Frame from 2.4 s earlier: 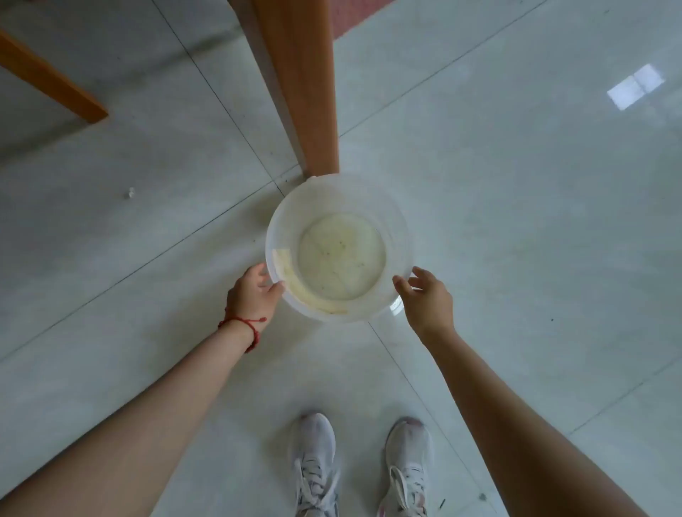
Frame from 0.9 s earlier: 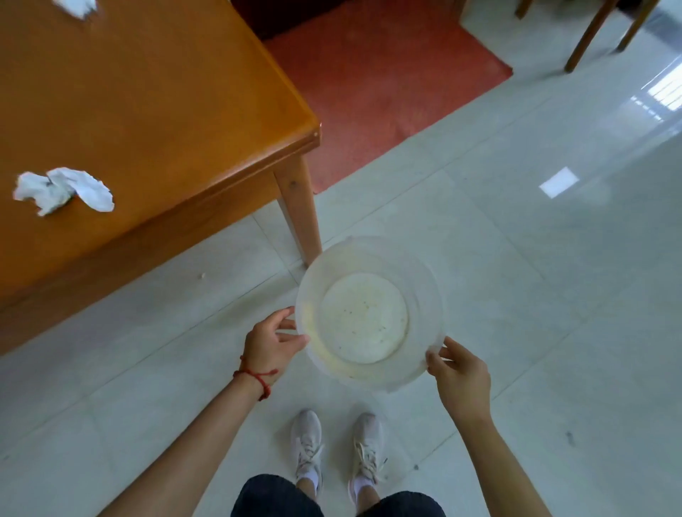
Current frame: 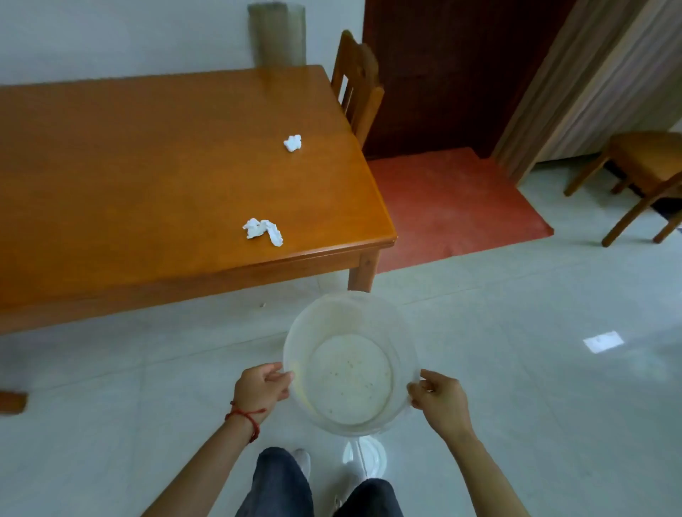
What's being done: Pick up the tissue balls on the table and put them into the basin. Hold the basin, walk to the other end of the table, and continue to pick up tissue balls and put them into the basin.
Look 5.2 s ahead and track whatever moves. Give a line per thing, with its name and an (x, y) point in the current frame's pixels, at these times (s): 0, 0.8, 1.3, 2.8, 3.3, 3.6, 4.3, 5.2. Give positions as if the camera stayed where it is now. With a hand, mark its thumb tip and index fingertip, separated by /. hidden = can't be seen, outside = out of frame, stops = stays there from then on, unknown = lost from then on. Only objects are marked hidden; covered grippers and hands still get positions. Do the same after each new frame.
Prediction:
translucent plastic basin: (352, 364) (275, 348) (271, 326) (268, 322) (294, 341) (334, 357) (498, 429) (585, 291)
long bent white tissue wad: (263, 229) (263, 229) (263, 229) (257, 310) (294, 332) (336, 350) (495, 420) (573, 295)
left hand: (291, 374)/(282, 362) (214, 357)/(218, 352) (215, 354)/(220, 350) (211, 347)/(215, 344) (236, 350)/(245, 345) (276, 349)/(284, 345) (439, 379)/(443, 375) (528, 265)/(530, 263)
right hand: (415, 388)/(409, 393) (338, 332)/(327, 322) (318, 289)/(316, 287) (259, 298)/(257, 283) (344, 322)/(352, 305) (395, 360)/(399, 350) (577, 482)/(575, 467) (658, 314)/(656, 311)

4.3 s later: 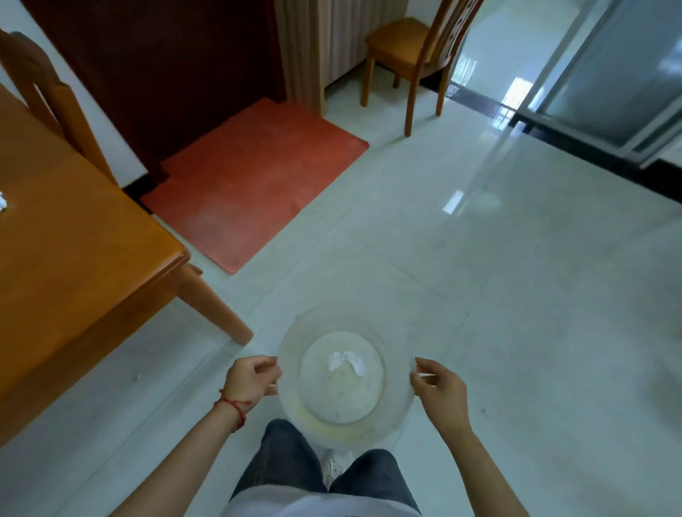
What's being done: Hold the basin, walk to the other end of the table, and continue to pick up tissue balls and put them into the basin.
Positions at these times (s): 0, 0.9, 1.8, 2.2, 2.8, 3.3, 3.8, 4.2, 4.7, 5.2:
translucent plastic basin: (345, 374) (367, 206) (292, 134) (238, 116) (201, 103) (183, 132) (170, 150) (166, 157) (166, 159) (172, 164)
long bent white tissue wad: (347, 362) (368, 208) (291, 146) (238, 128) (197, 110) (179, 140) (169, 160) (163, 165) (155, 155) (160, 164)
crumpled white tissue ball: (2, 201) (2, 201) (2, 201) (2, 201) (2, 201) (2, 201) (2, 201) (2, 201) (2, 201) outside
left hand: (281, 368)/(285, 359) (316, 207)/(318, 204) (260, 159)/(259, 158) (212, 141)/(210, 146) (201, 136)/(201, 146) (196, 158)/(198, 167) (188, 175)/(188, 184) (188, 180)/(190, 190) (186, 179)/(188, 188) (196, 181)/(197, 189)
right hand: (413, 373)/(409, 360) (420, 195)/(419, 193) (319, 106)/(311, 105) (262, 88)/(253, 88) (197, 68)/(185, 71) (164, 102)/(154, 108) (146, 120)/(137, 129) (137, 133)/(131, 141) (81, 141)/(60, 148) outside

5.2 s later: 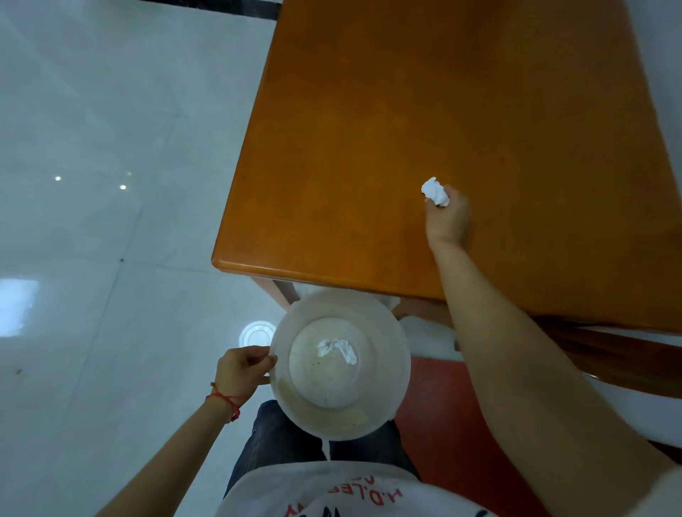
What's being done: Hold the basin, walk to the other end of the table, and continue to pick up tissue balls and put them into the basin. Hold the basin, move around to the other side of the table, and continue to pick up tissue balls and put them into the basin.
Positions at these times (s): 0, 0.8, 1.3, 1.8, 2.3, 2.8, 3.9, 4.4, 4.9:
translucent plastic basin: (339, 365) (342, 363) (342, 367) (308, 387) (170, 463) outside outside (34, 156) (90, 45)
long bent white tissue wad: (338, 349) (340, 348) (338, 352) (309, 369) (166, 443) (6, 504) outside (38, 147) (93, 37)
crumpled white tissue ball: (435, 192) (376, 230) (347, 361) (307, 411) (185, 482) outside outside (42, 191) (96, 82)
left hand: (274, 356)/(275, 350) (277, 357)/(276, 351) (276, 364)/(276, 359) (238, 411)/(238, 402) outside/(93, 503) outside outside outside (36, 41)/(46, 46)
right hand: (429, 200)/(439, 190) (367, 238)/(378, 217) (377, 345)/(391, 314) (372, 365)/(369, 345) (237, 418)/(230, 400) (83, 440)/(79, 420) (41, 234)/(55, 221) (83, 151)/(101, 144) (136, 39)/(148, 34)

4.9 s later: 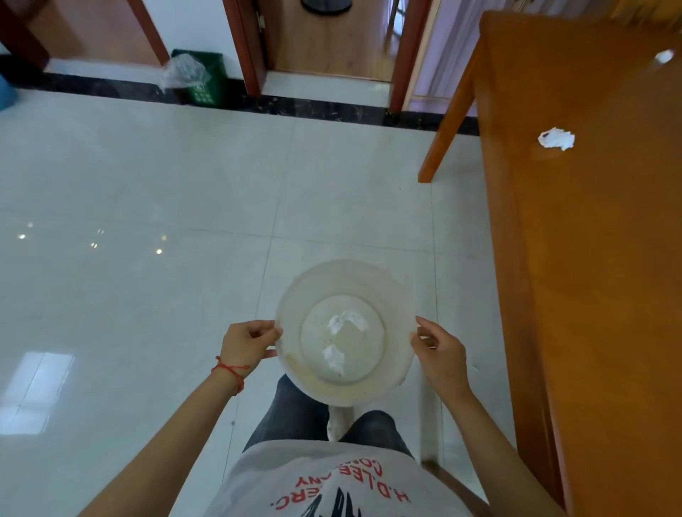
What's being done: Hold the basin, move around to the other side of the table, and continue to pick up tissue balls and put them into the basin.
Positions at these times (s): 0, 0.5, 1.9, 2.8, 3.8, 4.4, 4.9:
translucent plastic basin: (345, 333) (336, 191) (422, 104) (450, 135) (446, 140) stops
long bent white tissue wad: (347, 321) (338, 182) (430, 101) (458, 134) stops
crumpled white tissue ball: (334, 358) (321, 203) (404, 103) (433, 131) (432, 136) (430, 137) (426, 136)
large crumpled white tissue: (556, 139) (556, 139) (556, 139) (556, 139) (553, 135) (510, 111) (451, 136)
left hand: (279, 329)/(279, 322) (285, 178)/(286, 179) (402, 77)/(402, 83) (441, 105)/(442, 112) (436, 103)/(435, 110) (434, 104)/(436, 111) (427, 101)/(428, 106)
right hand: (412, 333)/(415, 315) (390, 198)/(396, 189) (448, 125)/(456, 127) (468, 162)/(475, 170) (547, 137)/(566, 134) (503, 116)/(513, 113) (474, 125)/(488, 134)

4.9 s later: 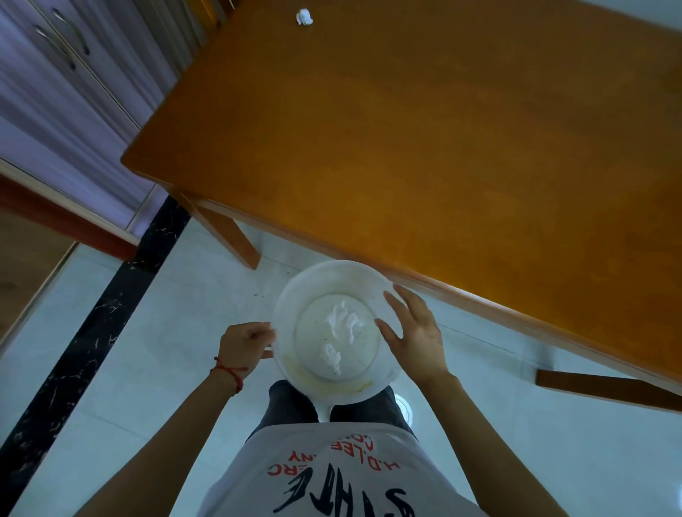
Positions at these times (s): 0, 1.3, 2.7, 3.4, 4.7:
translucent plastic basin: (340, 333) (106, 393) (16, 167) (60, 87) (140, 50)
long bent white tissue wad: (347, 313) (91, 375) (23, 155) (69, 76) (149, 46)
crumpled white tissue ball: (331, 357) (105, 420) outside (43, 103) (119, 55)
large crumpled white tissue: (342, 321) (96, 382) (21, 162) (67, 85) (145, 52)
left hand: (272, 332)/(277, 329) (32, 454)/(40, 443) outside (9, 73)/(14, 77) (120, 27)/(130, 34)
right hand: (377, 317)/(385, 295) (159, 335)/(160, 323) (69, 165)/(75, 166) (109, 91)/(123, 92) (161, 63)/(171, 68)

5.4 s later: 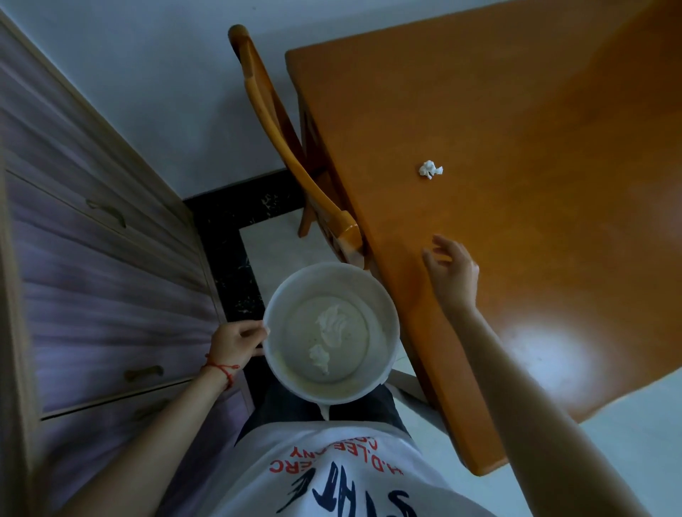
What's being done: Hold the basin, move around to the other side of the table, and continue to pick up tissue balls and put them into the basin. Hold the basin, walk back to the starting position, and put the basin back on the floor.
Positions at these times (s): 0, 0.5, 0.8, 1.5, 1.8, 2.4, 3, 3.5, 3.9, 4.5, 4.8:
translucent plastic basin: (330, 334) (331, 331) (331, 332) (332, 335) (330, 336) (321, 365) (339, 448) (365, 510) outside outside outside
long bent white tissue wad: (331, 320) (334, 315) (334, 315) (334, 318) (331, 321) (321, 347) (344, 428) (376, 487) outside outside outside
crumpled white tissue ball: (320, 357) (323, 352) (325, 353) (326, 357) (325, 361) (311, 388) (340, 479) outside outside outside outside
large crumpled white tissue: (331, 327) (334, 323) (335, 323) (335, 326) (332, 330) (320, 356) (343, 439) (371, 498) outside outside outside
small white tissue ball: (430, 169) (430, 169) (425, 178) (365, 303) (315, 350) (282, 373) (306, 473) outside outside outside outside
left hand: (267, 329)/(269, 321) (267, 329)/(269, 326) (268, 332)/(270, 331) (268, 337)/(268, 329) (268, 340)/(268, 331) (250, 368)/(251, 360) (267, 471)/(269, 464) (288, 508)/(288, 494) outside/(355, 505) outside outside
right hand: (423, 249)/(434, 235) (431, 178)/(435, 159) (426, 177)/(423, 169) (354, 302)/(356, 285) (362, 328)/(366, 303) (388, 358)/(391, 344) (415, 432)/(408, 414) outside/(437, 503) outside outside outside

